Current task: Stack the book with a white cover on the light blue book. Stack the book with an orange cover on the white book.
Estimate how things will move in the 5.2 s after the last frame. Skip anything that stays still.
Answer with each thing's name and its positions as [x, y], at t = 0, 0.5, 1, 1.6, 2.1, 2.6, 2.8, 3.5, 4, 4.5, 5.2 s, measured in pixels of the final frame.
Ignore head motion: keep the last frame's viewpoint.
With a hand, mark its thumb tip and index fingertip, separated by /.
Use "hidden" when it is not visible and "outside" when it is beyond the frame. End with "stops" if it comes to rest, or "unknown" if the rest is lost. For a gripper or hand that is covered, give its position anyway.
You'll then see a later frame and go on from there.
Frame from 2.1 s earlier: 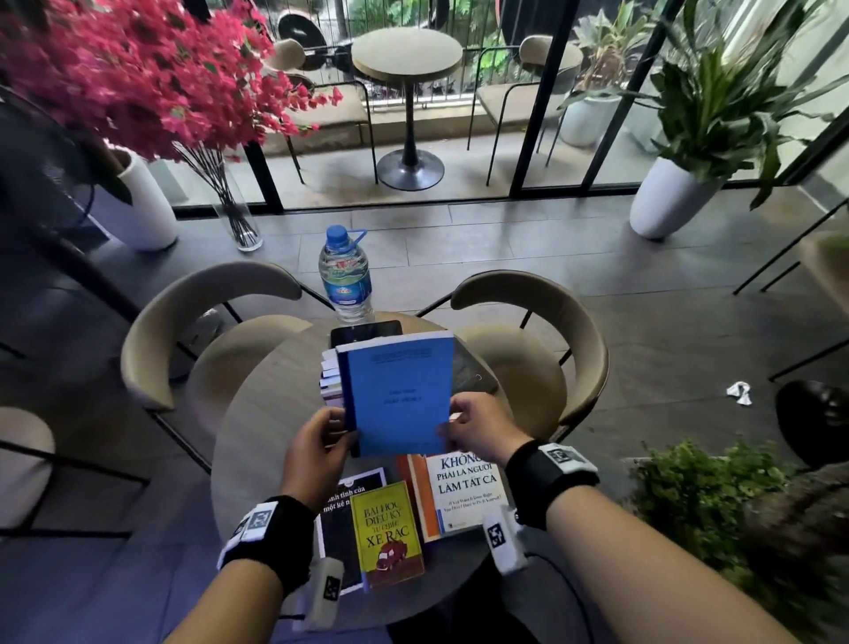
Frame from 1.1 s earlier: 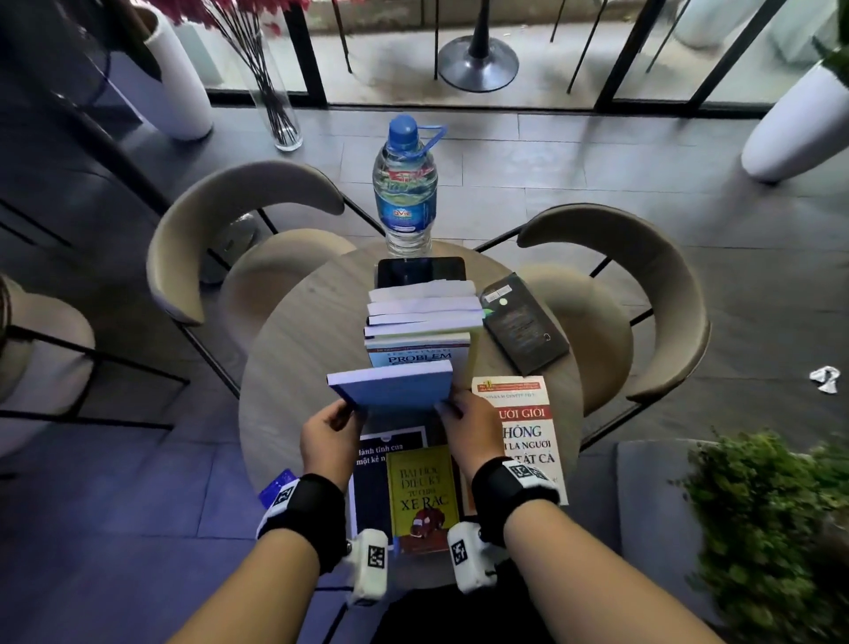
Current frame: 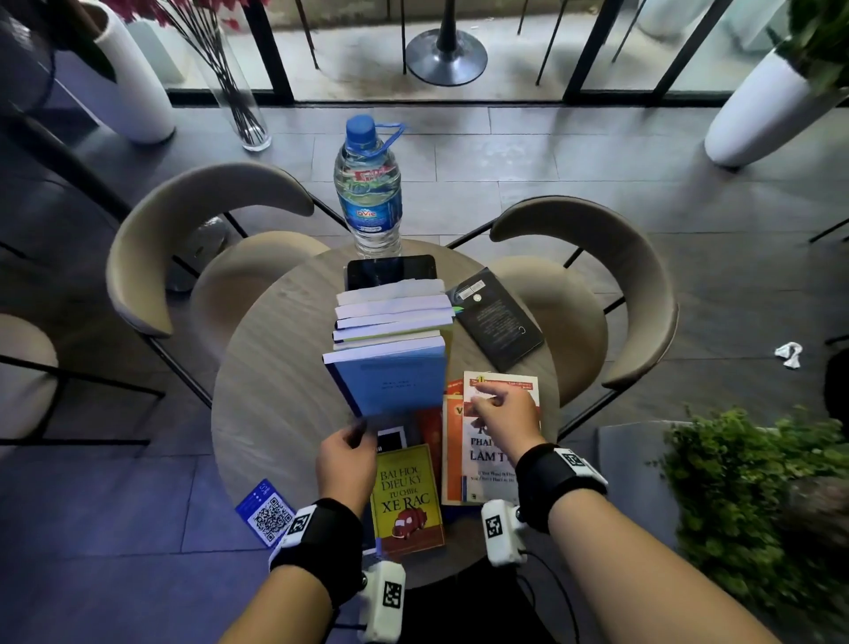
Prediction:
white book with red title band: [497, 438] [504, 439] [508, 441] [521, 440] [526, 384] [427, 384] [401, 395] [380, 395] [391, 389] [388, 378] [388, 378]
orange book: [454, 449] [454, 449] [454, 449] [454, 449] [454, 449] [454, 449] [454, 449] [454, 449] [454, 449] [482, 450] [483, 450]
left hand: [370, 429]/[373, 419] [466, 434]/[459, 421] [482, 431]/[481, 428] [488, 433]/[492, 422] [472, 391]/[485, 379] [376, 400]/[373, 382] [351, 409]/[351, 404] [350, 410]/[344, 401] [356, 411]/[349, 398] [389, 435]/[388, 427] [467, 445]/[437, 421]
right hand: [478, 399]/[477, 385] [529, 412]/[532, 409] [533, 427]/[536, 430] [540, 435]/[541, 446] [557, 377]/[558, 376] [475, 385]/[465, 377] [451, 393]/[441, 385] [425, 389]/[419, 384] [437, 391]/[432, 377] [505, 410]/[511, 406] [500, 425]/[506, 432]

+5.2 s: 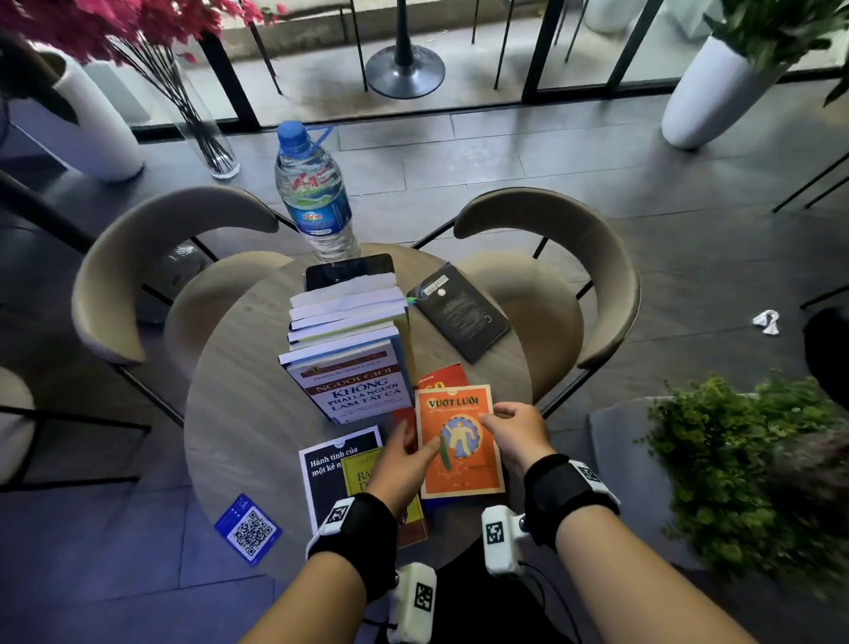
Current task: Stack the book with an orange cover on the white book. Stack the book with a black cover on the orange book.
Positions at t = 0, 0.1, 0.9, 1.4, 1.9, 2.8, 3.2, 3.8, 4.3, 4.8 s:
orange book: [459, 441] [459, 440] [484, 421] [452, 392] [364, 397] [355, 401] [353, 396] [354, 385] stops
left hand: [438, 435]/[410, 416] [446, 437]/[440, 422] [441, 407]/[437, 395] [404, 401]/[402, 390] [316, 420]/[314, 406] [311, 421]/[308, 404] [324, 428]/[315, 410] [447, 416]/[444, 400] [473, 324]/[441, 322] [466, 318]/[458, 323]
right hand: [472, 413]/[480, 420] [477, 416]/[486, 423] [521, 398]/[512, 392] [494, 381]/[485, 364] [406, 386]/[404, 374] [395, 393]/[391, 388] [392, 406]/[389, 390] [455, 393]/[459, 406] [490, 314]/[490, 309] [481, 311]/[484, 315]

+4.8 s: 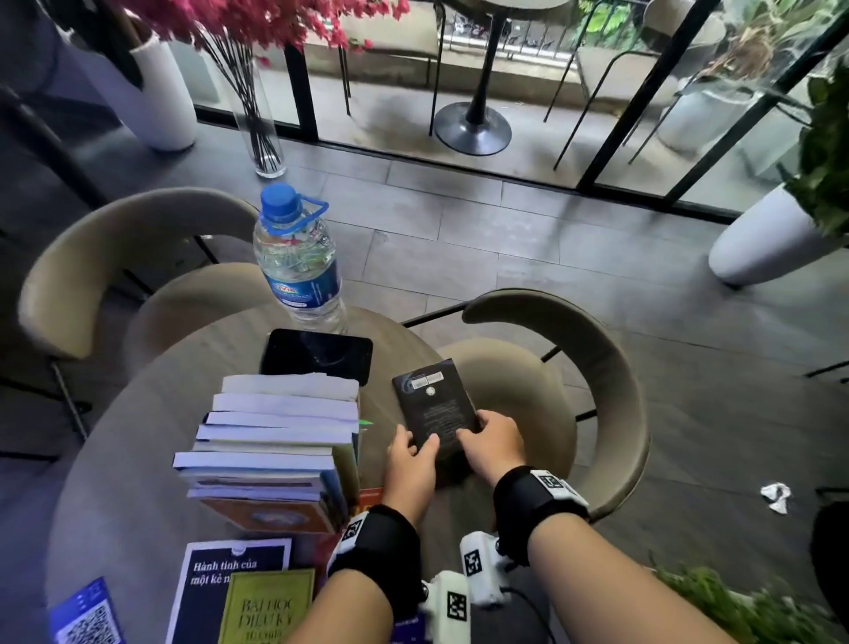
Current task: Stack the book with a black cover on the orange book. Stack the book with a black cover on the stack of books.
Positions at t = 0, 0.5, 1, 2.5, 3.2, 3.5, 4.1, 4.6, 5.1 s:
black book with white sticker: [439, 410] [462, 437] [461, 517] [271, 529] [264, 516] stops
yellow book: [265, 611] [265, 611] [265, 611] [265, 611] [265, 611] [265, 611] outside outside outside
left hand: [437, 436]/[429, 433] [428, 459]/[443, 458] [408, 541]/[430, 541] [229, 530]/[230, 530] [214, 543]/[199, 566] [201, 621]/[185, 599] [248, 639]/[228, 636] [259, 633]/[247, 629] [316, 606]/[306, 589]
right hand: [458, 431]/[462, 434] [478, 453]/[482, 451] [500, 537]/[505, 538] [308, 533]/[322, 535] [298, 573]/[325, 574] [307, 626]/[332, 628] [294, 639]/outside [315, 621]/[331, 627] [377, 592]/[388, 598]

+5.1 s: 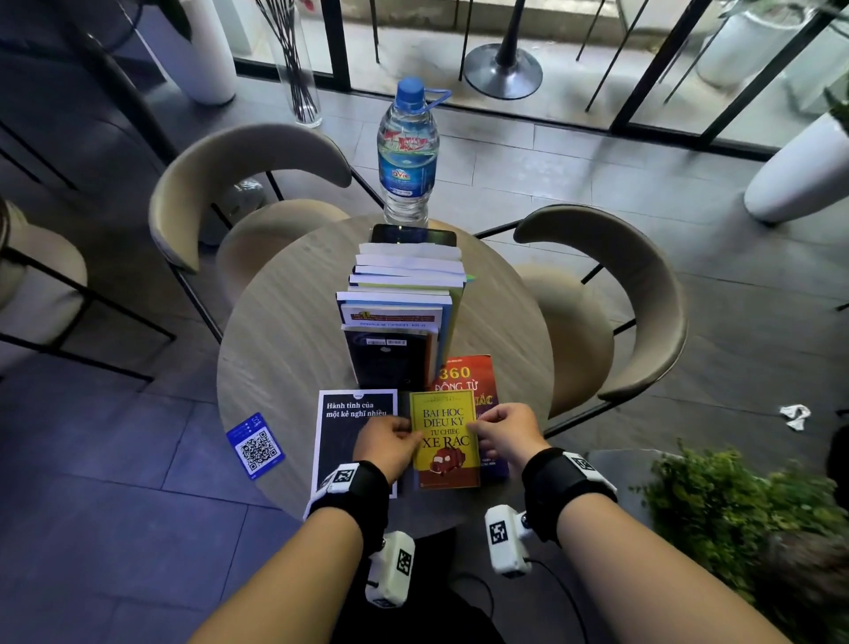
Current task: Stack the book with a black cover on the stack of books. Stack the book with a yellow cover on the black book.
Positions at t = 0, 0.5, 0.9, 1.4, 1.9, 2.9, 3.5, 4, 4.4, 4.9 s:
black book with white border: [350, 438] [359, 442] [351, 446] [342, 461] [364, 395] [380, 357] [390, 359] stops
yellow book: [444, 440] [453, 433] [442, 434] [442, 434] [442, 434] [442, 434] [459, 429] stops
left hand: [424, 431]/[411, 426] [357, 419]/[338, 401] [341, 432]/[315, 423] [312, 464]/[324, 438] [330, 405]/[338, 386] [362, 374]/[342, 357] [424, 429]/[415, 418] [442, 431]/[432, 415] [433, 426]/[427, 412] [428, 412]/[425, 408]
right hand: [470, 423]/[479, 426] [448, 415]/[451, 432] [386, 431]/[397, 437] [377, 446]/[385, 437] [409, 397]/[402, 388] [420, 376]/[423, 371] [475, 397]/[484, 407] [480, 408]/[489, 418] [489, 413]/[496, 413] [489, 403]/[498, 414]

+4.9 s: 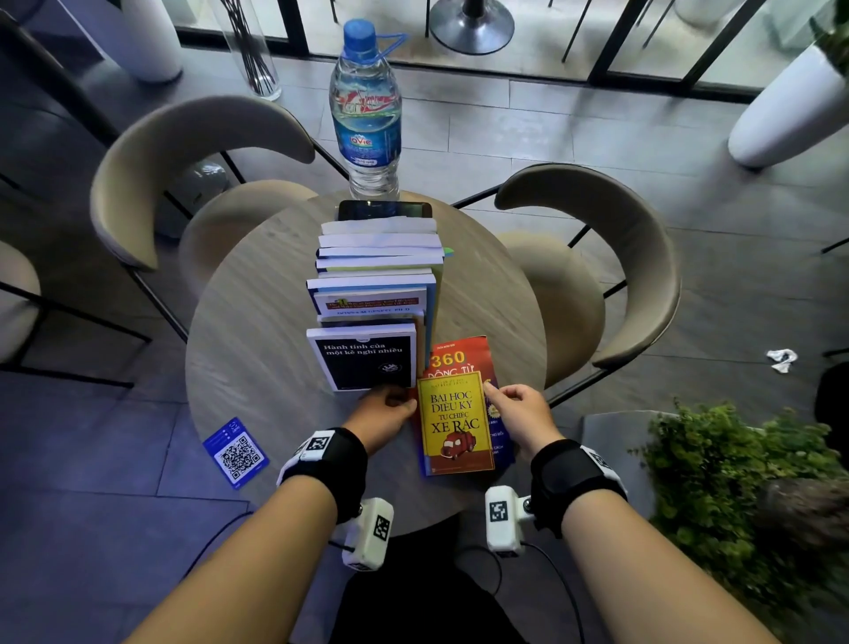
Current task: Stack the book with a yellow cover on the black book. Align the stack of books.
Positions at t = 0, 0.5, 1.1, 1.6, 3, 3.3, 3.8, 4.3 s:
black book with white border: [365, 359] [365, 359] [365, 359] [365, 359] [365, 359] [365, 359] [365, 359] [373, 327]
yellow book: [455, 422] [467, 420] [494, 416] [496, 423] [369, 376] stops
red and blue book: [464, 369] [469, 374] [492, 365] [495, 371] [379, 359] [378, 353] [380, 350] [383, 360]
left hand: [417, 400]/[414, 395] [413, 405]/[412, 394] [438, 396]/[440, 398] [462, 412]/[456, 398] [338, 384]/[323, 378] [352, 401]/[313, 344] [335, 405]/[287, 298] [357, 387]/[345, 303]
right hand: [480, 385]/[490, 395] [478, 405]/[490, 392] [508, 402]/[512, 388] [508, 412]/[517, 397] [404, 379]/[417, 369] [401, 373]/[419, 361] [428, 378]/[472, 276] [419, 383]/[430, 294]

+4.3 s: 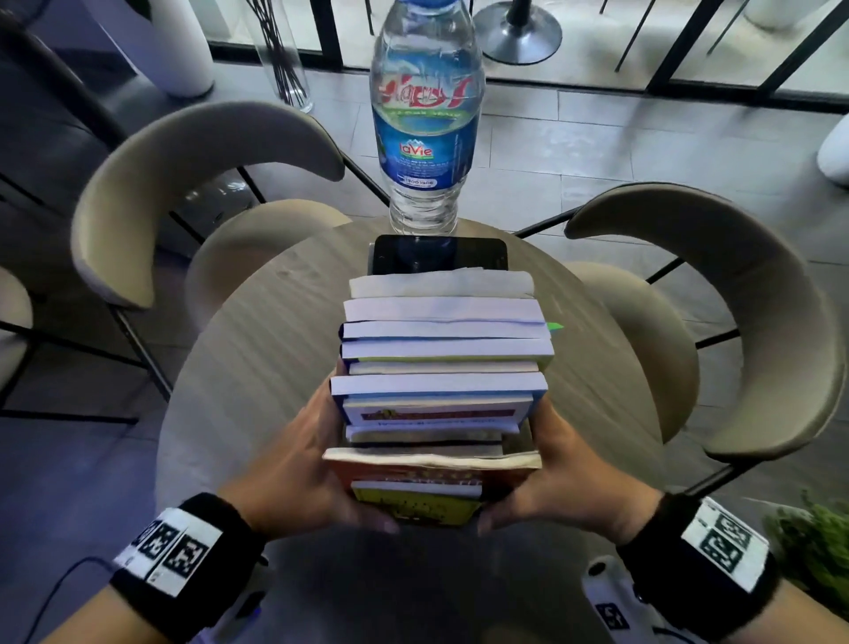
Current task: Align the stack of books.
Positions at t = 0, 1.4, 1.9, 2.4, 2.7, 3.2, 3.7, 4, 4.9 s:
light blue book: [438, 385] [443, 452] [445, 456] [273, 481] [229, 498] [189, 499] [184, 522] [192, 512] [208, 526]
white book with red title band: [438, 410] [440, 469] [443, 474] [279, 499] [240, 511] [204, 510] [203, 533] [202, 524] [216, 541]
orange book: [431, 428] [440, 480] [441, 486] hidden hidden hidden hidden hidden hidden
black book with white sticker: [424, 437] [439, 490] [440, 494] [321, 507] hidden hidden hidden hidden hidden
black book with white border: [427, 450] [426, 505] [427, 506] [314, 529] [285, 511] [252, 511] [251, 532] [255, 527] [268, 538]
yellow book: [417, 503] hidden hidden hidden hidden [295, 547] [287, 553] [291, 549] [311, 555]
red and blue book: [432, 474] [453, 529] [453, 529] [331, 547] [267, 528] [271, 527] [259, 534] [262, 528] [278, 543]
bunch of paperback books: [446, 321] [440, 376] [441, 379] [296, 400] [250, 417] [213, 422] [212, 444] [220, 437] [234, 444]
left hand: [393, 527]/[378, 381] [394, 486]/[374, 395] [396, 515]/[382, 419] [334, 612]/[309, 539] [302, 537]/[160, 445] [282, 545]/[140, 465] [279, 545]/[139, 432] [272, 534]/[149, 409] [266, 539]/[148, 403]
right hand: [491, 526]/[501, 371] [500, 441]/[474, 404] [502, 454]/[498, 438] [392, 564]/[377, 353] [307, 570]/[255, 384] [279, 583]/[219, 385] [304, 575]/[208, 425] [318, 555]/[226, 420] [330, 536]/[241, 406]

